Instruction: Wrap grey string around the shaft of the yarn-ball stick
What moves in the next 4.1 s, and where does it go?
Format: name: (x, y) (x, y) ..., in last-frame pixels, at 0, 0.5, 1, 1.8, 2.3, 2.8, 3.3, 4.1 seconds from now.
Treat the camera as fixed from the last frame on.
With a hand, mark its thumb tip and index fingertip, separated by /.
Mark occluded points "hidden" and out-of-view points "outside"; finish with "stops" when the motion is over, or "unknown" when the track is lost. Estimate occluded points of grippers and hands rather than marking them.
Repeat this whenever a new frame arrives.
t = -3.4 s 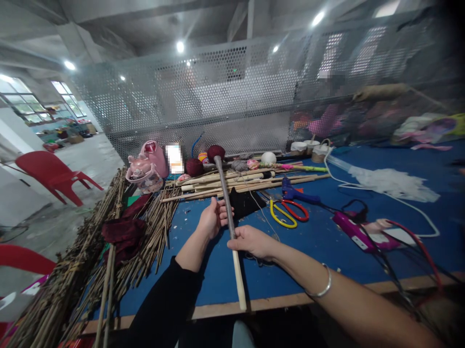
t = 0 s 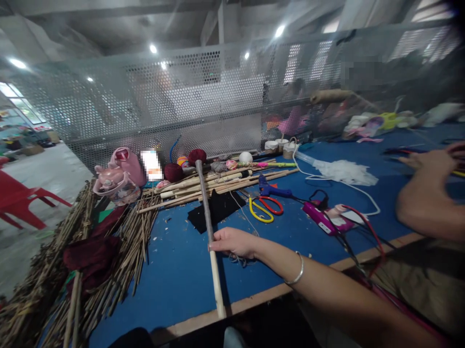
wooden stick with maroon yarn ball: (209, 222) (209, 225) (212, 211) (208, 205) stops
grey string: (240, 260) (241, 260) (244, 252) (244, 244) (242, 246) stops
right hand: (208, 246)/(216, 252) (208, 247)/(217, 251) (213, 234)/(222, 237) (210, 228)/(221, 228) (210, 225)/(214, 231) (211, 224)/(215, 231) (210, 229)/(217, 231) (210, 226)/(212, 233)

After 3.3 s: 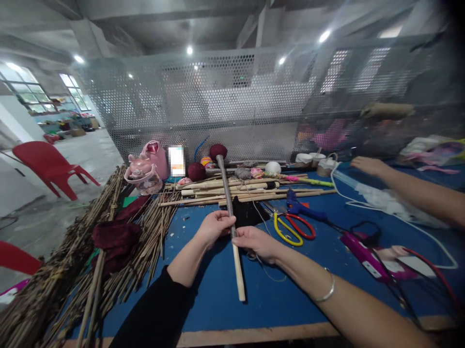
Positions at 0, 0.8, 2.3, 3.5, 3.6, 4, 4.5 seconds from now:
grey string: (264, 269) (263, 268) (265, 268) (266, 272) (268, 271) (267, 273) (274, 276)
left hand: (236, 218)/(232, 217) (236, 217)/(234, 214) (237, 218)/(234, 217) (239, 221)/(236, 216) (238, 220)/(235, 214) (235, 218)/(234, 212) (235, 245)/(242, 249)

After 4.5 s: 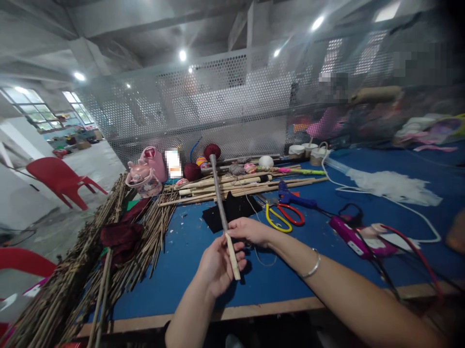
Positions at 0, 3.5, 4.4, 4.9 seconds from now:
wooden stick with maroon yarn ball: (221, 206) hidden (209, 223) (214, 210)
grey string: (260, 259) (234, 206) (254, 264) (258, 285)
right hand: (226, 234)/(225, 240) (224, 117)/(226, 119) (277, 241)/(276, 228) (208, 239)/(210, 243)

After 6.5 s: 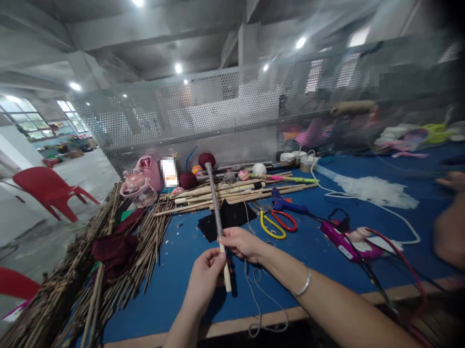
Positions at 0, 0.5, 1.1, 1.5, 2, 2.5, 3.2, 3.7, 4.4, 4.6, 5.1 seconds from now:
left hand: (227, 252)/(227, 254) (233, 252)/(234, 253) (221, 242)/(224, 249) (224, 214)/(216, 221) (222, 215)/(223, 217) (220, 218)/(220, 217) (220, 219)/(219, 214) (223, 216)/(219, 210) (222, 214)/(223, 217) (222, 216)/(223, 218) (220, 215)/(222, 214)

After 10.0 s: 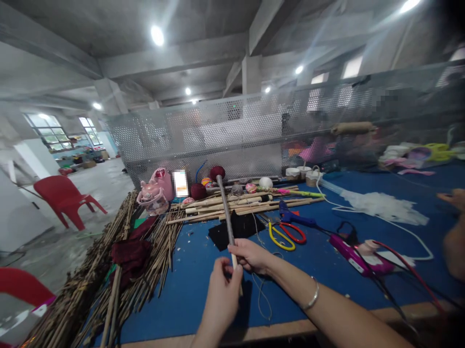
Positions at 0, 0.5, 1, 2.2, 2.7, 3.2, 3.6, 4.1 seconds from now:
grey string: (261, 295) (263, 289) (261, 291) (257, 288) (256, 285) (256, 279) (253, 278) (252, 278)
left hand: (239, 263)/(235, 261) (244, 263)/(245, 269) (246, 268)/(237, 276) (243, 262)/(237, 275) (232, 259)/(233, 276) (236, 263)/(239, 271) (238, 263)/(234, 280) (242, 265)/(237, 280)
right hand: (227, 247)/(234, 251) (231, 247)/(232, 249) (226, 260)/(229, 260) (227, 257)/(232, 259) (228, 257)/(227, 259) (229, 252)/(231, 259) stops

